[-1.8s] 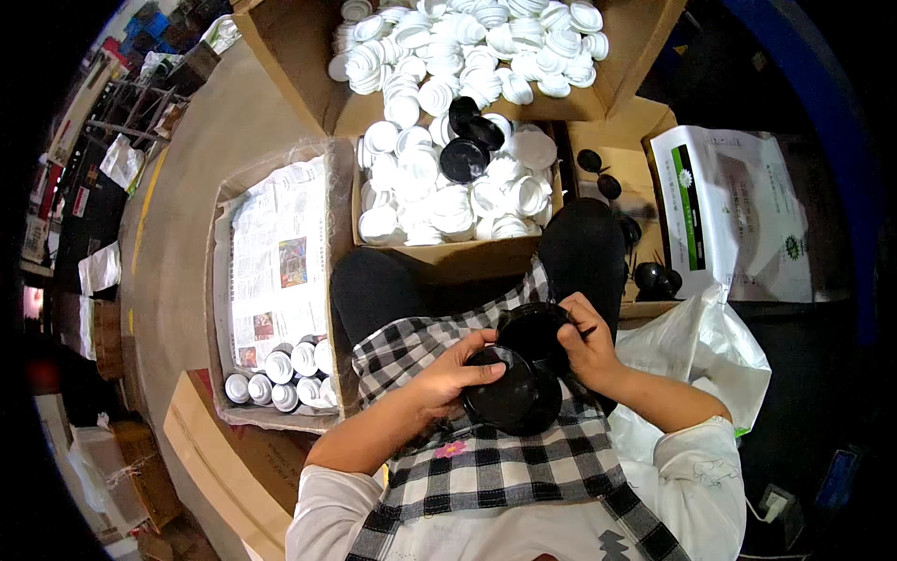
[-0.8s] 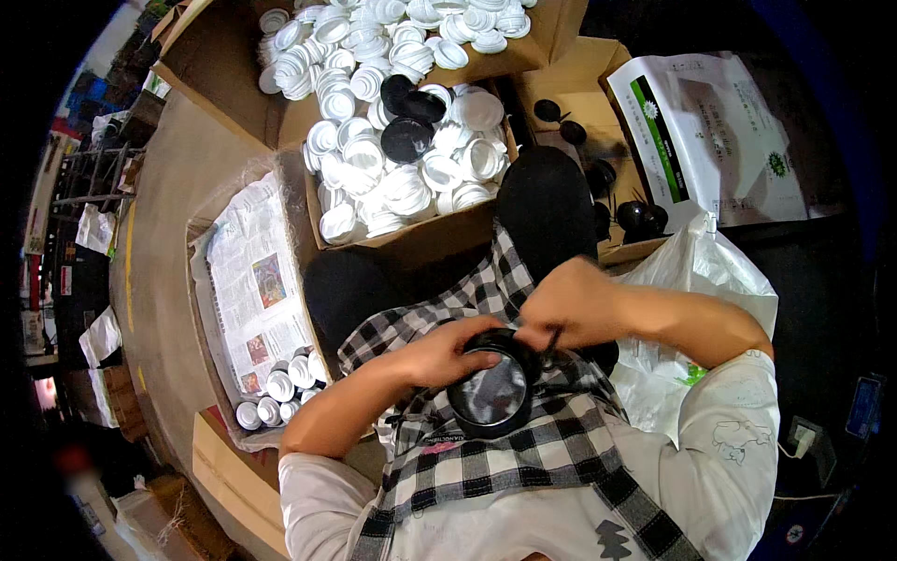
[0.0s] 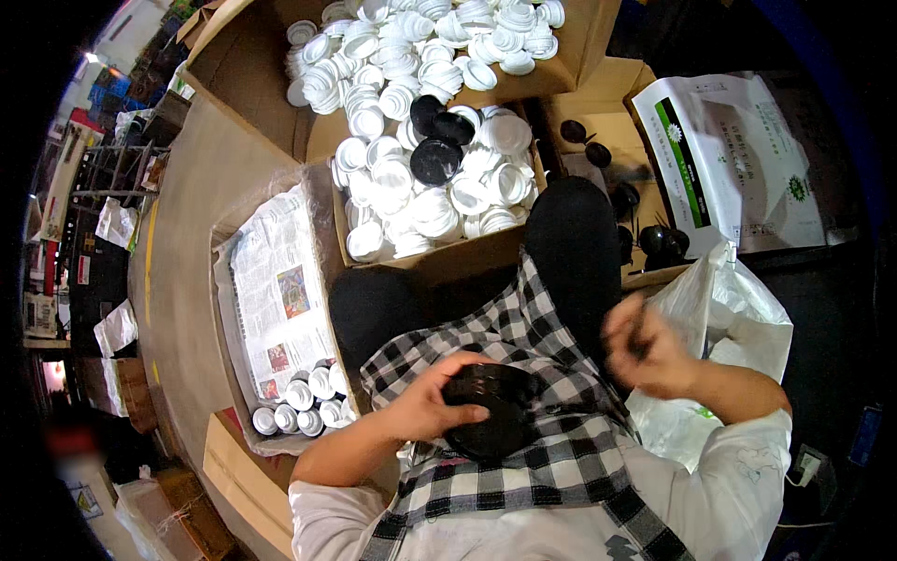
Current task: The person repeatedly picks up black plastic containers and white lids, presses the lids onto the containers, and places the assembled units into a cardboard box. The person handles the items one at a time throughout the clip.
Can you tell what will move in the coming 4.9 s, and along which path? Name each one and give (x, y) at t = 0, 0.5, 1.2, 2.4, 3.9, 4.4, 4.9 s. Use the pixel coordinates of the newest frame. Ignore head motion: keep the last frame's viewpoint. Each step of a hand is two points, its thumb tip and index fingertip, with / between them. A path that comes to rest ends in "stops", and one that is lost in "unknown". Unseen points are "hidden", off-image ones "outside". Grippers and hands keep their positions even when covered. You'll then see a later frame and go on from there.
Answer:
black plastic containers: (489, 408) (398, 146) (390, 147) stops
black plastic containers: (663, 244) (663, 244) (661, 248) (536, 262) (498, 383) (381, 390) (428, 180)
left hand: (480, 417)/(484, 366) (375, 157)/(354, 147) (361, 237)/(353, 232) (481, 256)/(492, 237) (488, 398)/(502, 380) (380, 376)/(376, 346) (373, 229)/(353, 218)
right hand: (615, 347)/(614, 315) (752, 297)/(757, 271) (672, 247)/(677, 274) (563, 287)/(544, 264) (513, 309)/(503, 340) (640, 280)/(624, 304) (476, 341)/(476, 325)

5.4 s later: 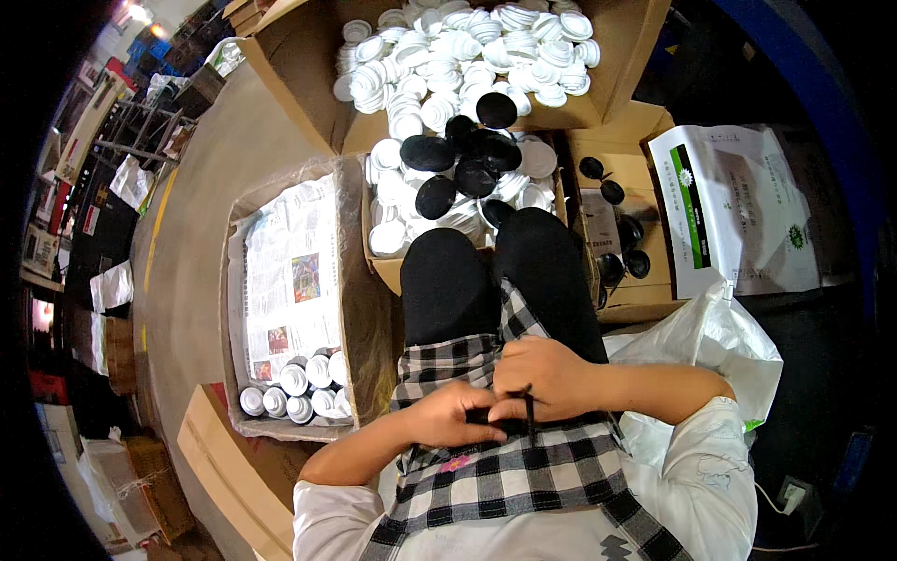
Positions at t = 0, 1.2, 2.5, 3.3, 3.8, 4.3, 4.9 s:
black plastic containers: (493, 412) (489, 371) (430, 160) stops
black plastic containers: (629, 231) (629, 231) (632, 242) (626, 155) (508, 343) (495, 382) (380, 375)
left hand: (502, 436)/(506, 417) (482, 353)/(502, 347) (447, 167)/(448, 147) (538, 198)/(522, 163) (456, 363)/(464, 354) (468, 370)/(487, 373) (381, 379)/(363, 284)
right hand: (497, 405)/(506, 393) (737, 341)/(753, 327) (622, 257)/(633, 282) (602, 191)/(601, 183) (539, 355)/(538, 342) (526, 426)/(534, 422) (581, 289)/(576, 308)

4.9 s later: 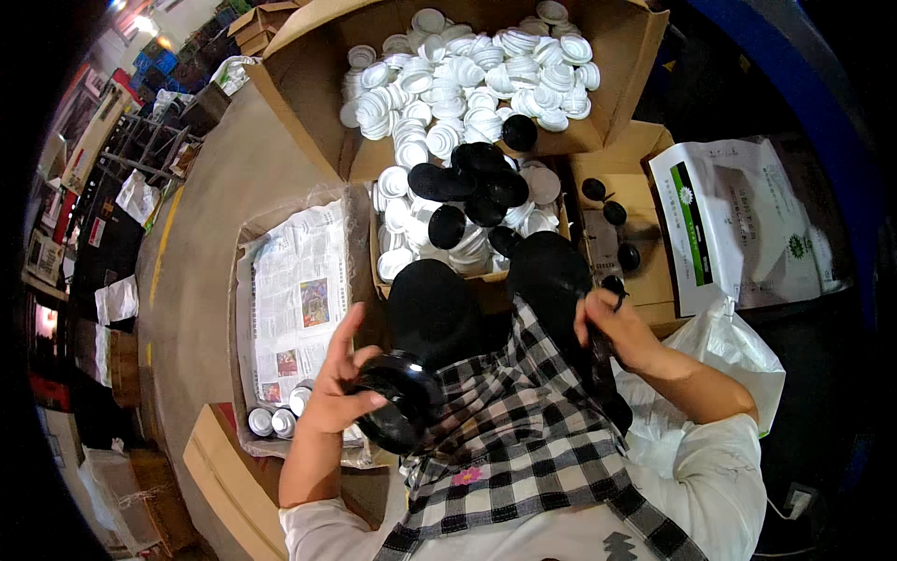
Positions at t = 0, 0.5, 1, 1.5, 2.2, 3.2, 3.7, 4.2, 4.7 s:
black plastic containers: (397, 401) (510, 419) (492, 400) (448, 153) (402, 206) (418, 203) stops
black plastic containers: (599, 287) (599, 287) (599, 287) (599, 287) (599, 287) (590, 285) (584, 290) (628, 229) (531, 283)
left hand: (396, 405)/(377, 314) (542, 414)/(547, 368) (481, 396)/(480, 388) (440, 147)/(433, 154) (393, 187)/(398, 201) (402, 194)/(397, 189) (412, 196)/(410, 192) (471, 220)/(472, 215) (524, 278)/(531, 272)
right hand: (586, 315)/(581, 333) (527, 352)/(547, 344) (663, 293)/(662, 298) (746, 383)/(759, 391) (623, 288)/(632, 296) (581, 298)/(599, 286) (573, 301)/(588, 297) (625, 239)/(629, 233) (550, 331)/(538, 275)

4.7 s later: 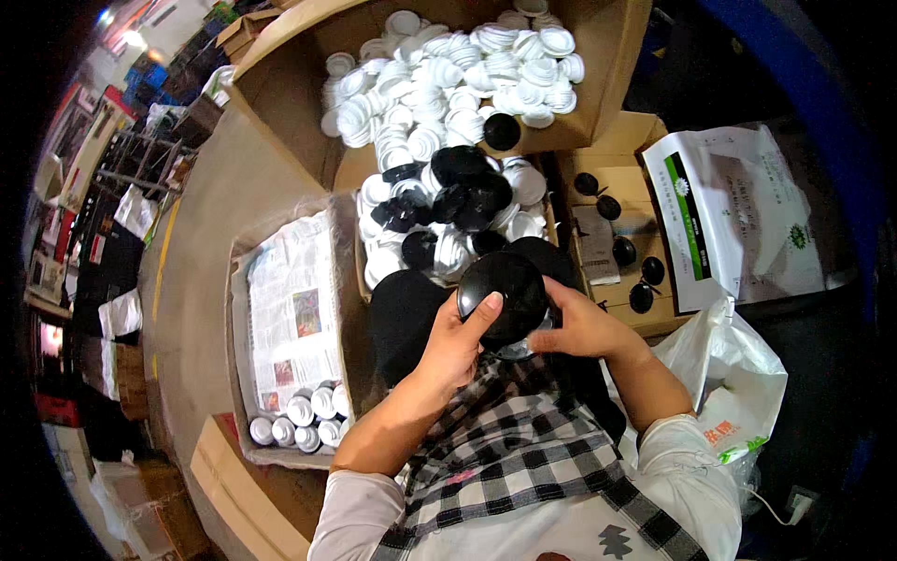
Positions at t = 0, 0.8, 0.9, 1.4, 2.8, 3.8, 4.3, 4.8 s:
black plastic containers: (502, 299) (341, 376) (410, 411) (476, 418) (400, 217) (400, 217) (400, 217) hidden
black plastic containers: hidden hidden hidden hidden (590, 324) (632, 256) (638, 239) (553, 227)
left hand: (495, 294)/(504, 285) (333, 397)/(298, 338) (399, 430)/(363, 342) (473, 434)/(485, 392) (390, 229)/(379, 212) (377, 223)/(375, 218) (359, 226)/(360, 221) (538, 274)/(507, 206)
right hand: (523, 347)/(513, 287) (571, 298)/(571, 322) (532, 313)/(540, 329) (491, 440)/(509, 415) (588, 321)/(603, 319) (627, 259)/(632, 276) (639, 240)/(639, 251) (564, 269)/(564, 245)

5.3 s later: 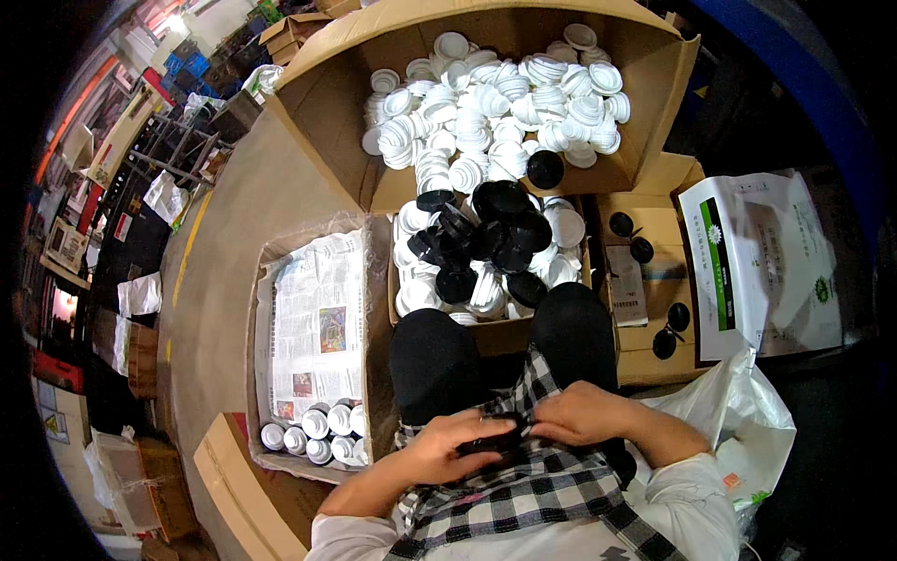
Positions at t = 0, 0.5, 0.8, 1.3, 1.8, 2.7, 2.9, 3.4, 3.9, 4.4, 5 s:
black plastic containers: (502, 435) (423, 203) (437, 200) stops
black plastic containers: (631, 237) (631, 237) (631, 237) (631, 237) (630, 246) (656, 314) (658, 293) (496, 312) (479, 434) (471, 467) (472, 491)
black plastic containers: (671, 331) (671, 331) (671, 331) (671, 331) (671, 331) (659, 344) (665, 298) (582, 343) (540, 448) (485, 492) (485, 492)
left hand: (497, 457)/(515, 422) (422, 217)/(405, 186) (453, 196)/(438, 187) (459, 252)/(436, 208) (388, 217)/(374, 207) (388, 226)/(375, 211) (409, 246)/(402, 235) (443, 320)/(517, 314) (479, 442)/(466, 384) (464, 471)/(466, 452) (468, 496)/(465, 472)
right hand: (536, 436)/(553, 428) (779, 338)/(783, 335) (755, 424)/(767, 425) (647, 252)/(654, 249) (626, 258)/(653, 261) (659, 329)/(672, 336) (664, 293)/(673, 295) (593, 350)/(604, 316) (570, 451)/(570, 406) (532, 487)/(483, 420) (521, 506)/(531, 480)

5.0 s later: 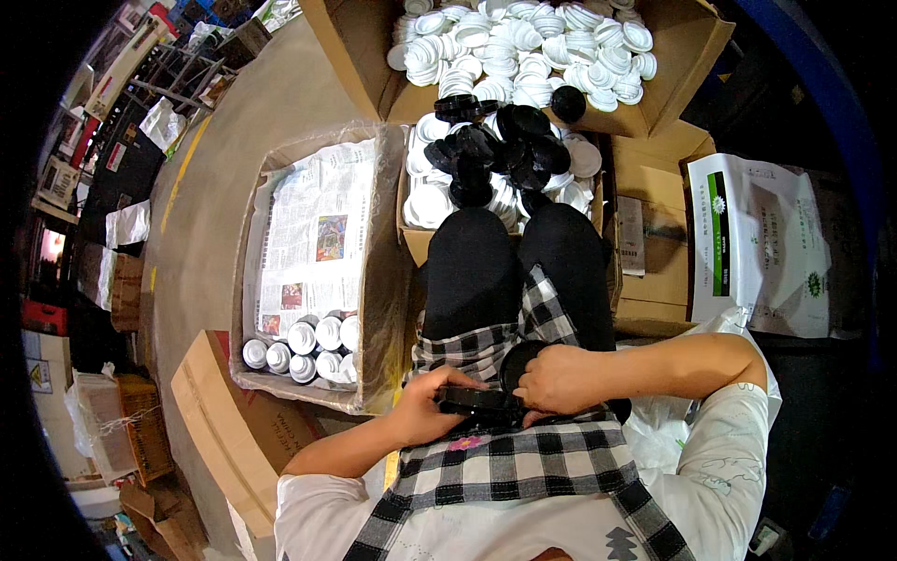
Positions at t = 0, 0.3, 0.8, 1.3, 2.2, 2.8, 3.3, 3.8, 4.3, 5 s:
black plastic containers: (478, 403) (357, 341) (507, 310) (500, 344) (473, 239) (488, 165) hidden hidden hidden hidden
black plastic containers: (524, 365) (524, 365) (559, 312) (558, 311) (553, 289) (553, 363) (474, 145) (464, 75) (430, 71) (452, 84)
white plastic lid: hidden hidden hidden hidden hidden hidden hidden (575, 39) (526, 60) (508, 105)
left hand: (473, 409)/(473, 379) (376, 348)/(370, 323) (502, 294)/(522, 288) (509, 334)/(511, 274) (474, 230)/(474, 189) (541, 340)/(545, 321) (453, 161)/(464, 148) (439, 116)/(479, 103) (428, 116)/(455, 97) (441, 117)/(487, 114)
right hand: (528, 424)/(539, 396) (567, 353)/(579, 342) (570, 288)/(550, 306) (565, 345)/(571, 334) (568, 324)/(577, 310) (580, 350)/(589, 341) (737, 371)/(746, 364) (565, 40)/(576, 28) (523, 70)/(542, 40) (516, 113)/(513, 83)

